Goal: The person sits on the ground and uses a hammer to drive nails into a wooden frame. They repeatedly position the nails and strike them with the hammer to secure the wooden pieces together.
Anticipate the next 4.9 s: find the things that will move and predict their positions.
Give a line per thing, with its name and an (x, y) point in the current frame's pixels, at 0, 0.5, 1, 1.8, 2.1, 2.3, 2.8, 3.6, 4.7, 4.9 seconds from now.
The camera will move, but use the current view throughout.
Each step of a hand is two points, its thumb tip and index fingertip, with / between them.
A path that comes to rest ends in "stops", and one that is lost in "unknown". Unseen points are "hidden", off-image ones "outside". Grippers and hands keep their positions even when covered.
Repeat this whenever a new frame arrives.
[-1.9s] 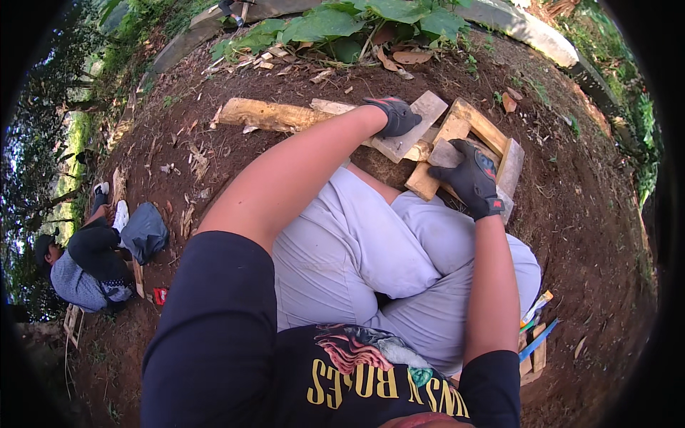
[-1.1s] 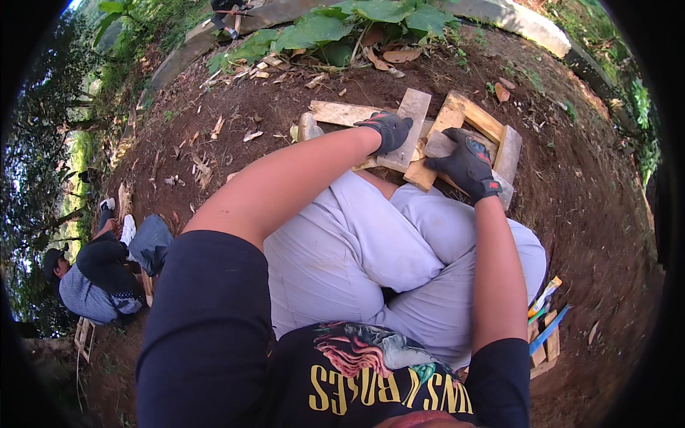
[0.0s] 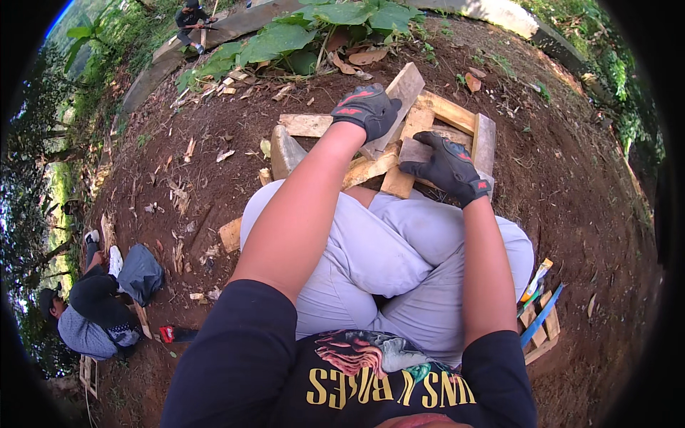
short grey wooden plank: (392, 109) (415, 89) (433, 113) (420, 118) (422, 122) (419, 123) (418, 122) (418, 123) (425, 124) (425, 123)
left hand: (399, 103)/(379, 101) (426, 87)/(401, 83) (443, 102)/(421, 106) (433, 107)/(408, 99) (433, 108)/(411, 101) (425, 104)/(407, 98) (417, 100)/(403, 98) (432, 103)/(407, 104) (443, 110)/(420, 111) (443, 109)/(420, 110)
right hand: (407, 169)/(421, 138) (440, 122)/(442, 116) (438, 113)/(428, 123) (419, 143)/(437, 130) (416, 148)/(438, 133) (412, 147)/(433, 139) (411, 148)/(434, 138) (411, 149)/(434, 136) (420, 147)/(435, 129) (418, 147)/(435, 130)

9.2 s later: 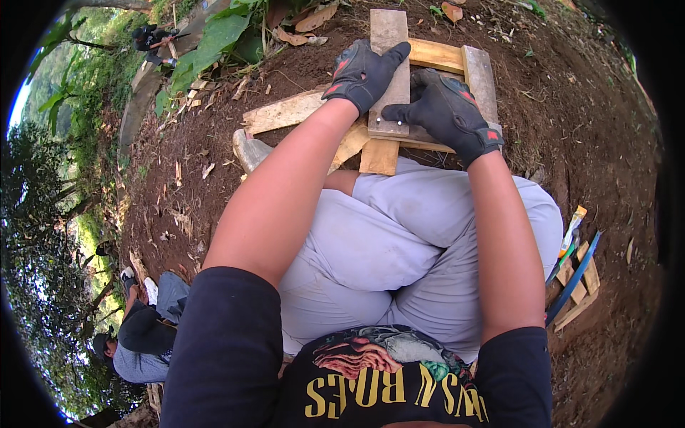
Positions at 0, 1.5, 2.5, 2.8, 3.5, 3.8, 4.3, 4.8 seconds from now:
left hand: (409, 49)/(379, 56) (413, 50)/(390, 57) (409, 50)/(389, 56) (411, 50)/(380, 58) (411, 47)/(391, 54) (409, 46)/(394, 54) (413, 46)/(394, 58) (412, 52)/(388, 60)

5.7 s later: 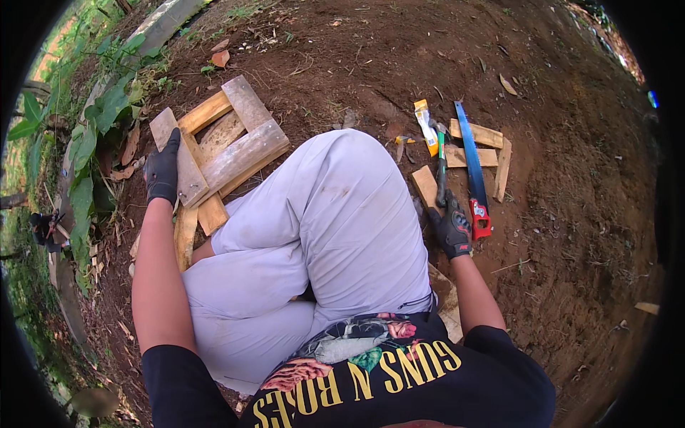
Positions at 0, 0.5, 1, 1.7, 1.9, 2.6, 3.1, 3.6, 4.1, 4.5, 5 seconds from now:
short grey wooden plank: (180, 157) (186, 150) (184, 151) (188, 146) (188, 146) (190, 146) stops
green-handled claw hammer: (441, 166) (440, 150) (256, 162) (175, 203) (183, 222) (170, 241) (156, 234) (119, 261) (89, 312) (106, 280) (119, 266)
left hand: (182, 134)/(166, 148) (185, 124)/(181, 144) (183, 127)/(180, 145) (187, 125)/(181, 141) stops
right hand: (434, 209)/(448, 198) (446, 160)/(450, 167) (371, 168)/(357, 159) (240, 225)/(239, 201) (249, 231)/(245, 199) (239, 240)/(225, 213) (244, 231)/(235, 200) (241, 246)/(229, 206) (235, 259)/(221, 215) (246, 245)/(235, 206) (250, 236)/(250, 192)

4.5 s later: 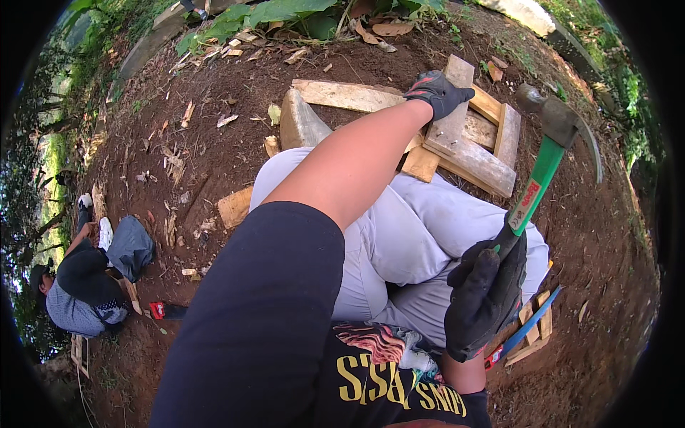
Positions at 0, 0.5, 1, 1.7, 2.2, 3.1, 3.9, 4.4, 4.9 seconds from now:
green-handled claw hammer: (536, 184) (553, 206) (456, 177) (571, 216) (549, 179) (488, 99) (470, 102) stops
rough yellow timber piece: (413, 143) (413, 143) (413, 143) (413, 143) (413, 143) (413, 143) (378, 110) (201, 156) (214, 174)
left hand: (473, 95)/(447, 89) (468, 92)/(443, 88) (471, 94)/(444, 90) (472, 95)/(443, 89) (471, 94)/(442, 88) (466, 90)/(441, 89) (349, 103)/(341, 91) (222, 131)/(201, 128) (326, 113)/(334, 84)
right hand: (491, 252)/(504, 219) (493, 248)/(510, 221) (449, 225)/(466, 202) (515, 253)/(528, 227) (513, 234)/(521, 207) (460, 134)/(477, 137) (441, 125)/(461, 117) (445, 133)/(464, 125) (443, 132)/(464, 124)

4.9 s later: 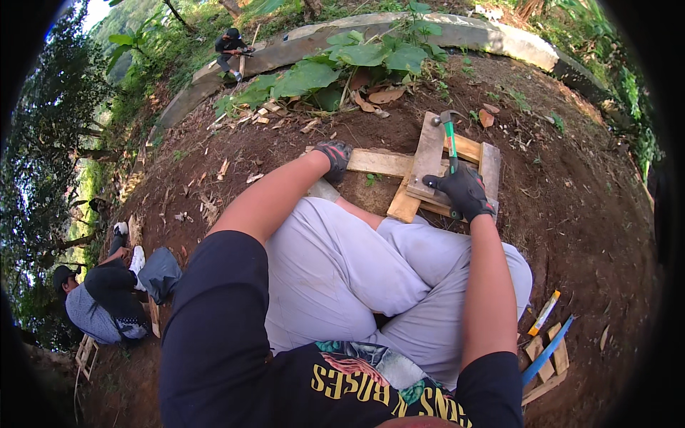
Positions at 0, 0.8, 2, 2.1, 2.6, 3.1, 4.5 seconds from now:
green-handled claw hammer: (453, 153) (467, 149) (462, 153) stops
rough yellow timber piece: (242, 209) (259, 235) stops
long pale wooden plank: (385, 163) (377, 145) (294, 151) (275, 165) (294, 146) (265, 135) (383, 167)
left hand: (337, 174)/(344, 149) (338, 141)/(341, 118) (240, 195)/(225, 172) (236, 190)/(227, 178) (278, 217)/(286, 207) (257, 129)/(265, 129) (369, 162)/(358, 155)
right hand: (425, 182)/(449, 173) (438, 165)/(458, 183) (434, 169)/(451, 178) (428, 169)/(445, 179) (429, 174)/(449, 177) (428, 171)/(445, 176) (431, 168)/(452, 171)

